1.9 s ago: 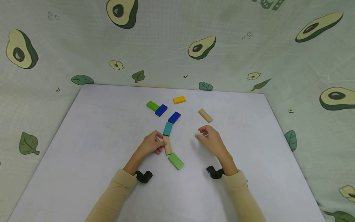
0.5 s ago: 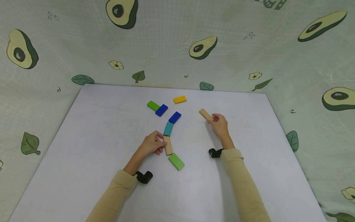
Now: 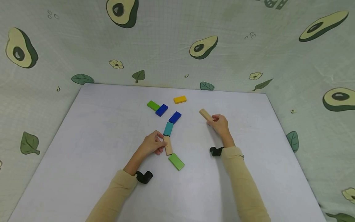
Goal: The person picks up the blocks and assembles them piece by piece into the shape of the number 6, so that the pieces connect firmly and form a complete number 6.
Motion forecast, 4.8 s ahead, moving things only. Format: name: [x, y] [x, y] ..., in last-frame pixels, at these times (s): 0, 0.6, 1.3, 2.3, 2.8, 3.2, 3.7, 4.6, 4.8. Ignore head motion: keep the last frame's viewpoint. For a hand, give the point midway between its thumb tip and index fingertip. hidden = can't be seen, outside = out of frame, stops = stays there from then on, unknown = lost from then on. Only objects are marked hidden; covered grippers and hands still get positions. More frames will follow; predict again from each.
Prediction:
natural wooden block: [206, 115] [206, 116] [206, 116] [196, 124] [187, 128] [184, 130] [181, 131] stops
right hand: [212, 119] [212, 120] [213, 120] [203, 127] [194, 130] [191, 131] [188, 131] stops

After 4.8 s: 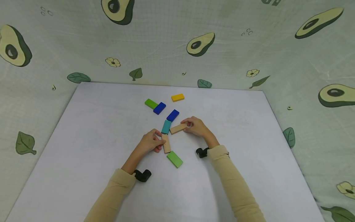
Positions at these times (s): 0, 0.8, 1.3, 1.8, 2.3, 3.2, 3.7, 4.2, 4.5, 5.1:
yellow block: [177, 97] [177, 97] [177, 97] [177, 97] [177, 97] [177, 100] [177, 101] [180, 102] [183, 105] [190, 118]
right hand: [184, 127] [184, 125] [188, 112] [187, 102] [183, 94] [181, 100] [181, 101] [185, 103] [188, 107] [196, 121]

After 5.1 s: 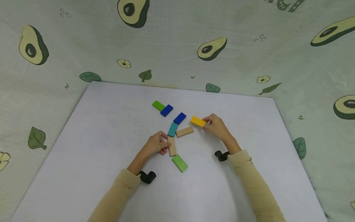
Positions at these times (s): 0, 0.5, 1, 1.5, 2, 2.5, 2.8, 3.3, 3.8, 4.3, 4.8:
yellow block: [198, 121] [198, 125] [200, 131] [201, 132] [201, 132] [200, 134] stops
right hand: [204, 124] [204, 129] [206, 134] [205, 137] [206, 136] [205, 139] [205, 140] [206, 140] [200, 132] [189, 131] [185, 132]

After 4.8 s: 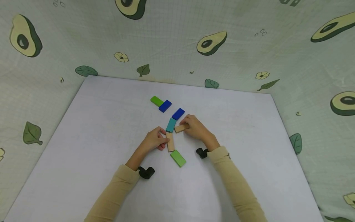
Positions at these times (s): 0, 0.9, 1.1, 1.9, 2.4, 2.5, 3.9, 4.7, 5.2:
right hand: [183, 128] [183, 131] [182, 132] [198, 129] [202, 134] [201, 134] [195, 121] [170, 105] [165, 106]

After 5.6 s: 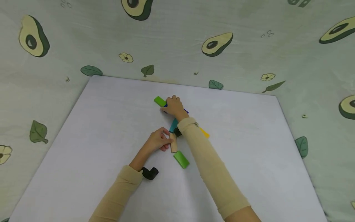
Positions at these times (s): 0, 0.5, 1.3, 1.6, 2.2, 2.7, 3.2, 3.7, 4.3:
green block: [160, 101] [160, 102] [160, 99] [165, 101] [187, 120] [205, 134] [215, 143] [215, 146] [212, 148]
right hand: [164, 106] [165, 106] [165, 101] [170, 105] [194, 125] [211, 142] [221, 151] [221, 154] [218, 154]

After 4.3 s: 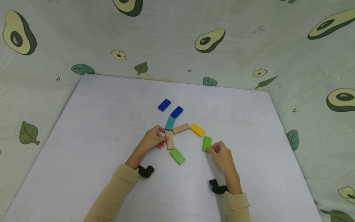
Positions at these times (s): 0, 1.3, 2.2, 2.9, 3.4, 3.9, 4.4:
right hand: [212, 150] [209, 147] [206, 146] [205, 147] [205, 145] [201, 130] [186, 113]

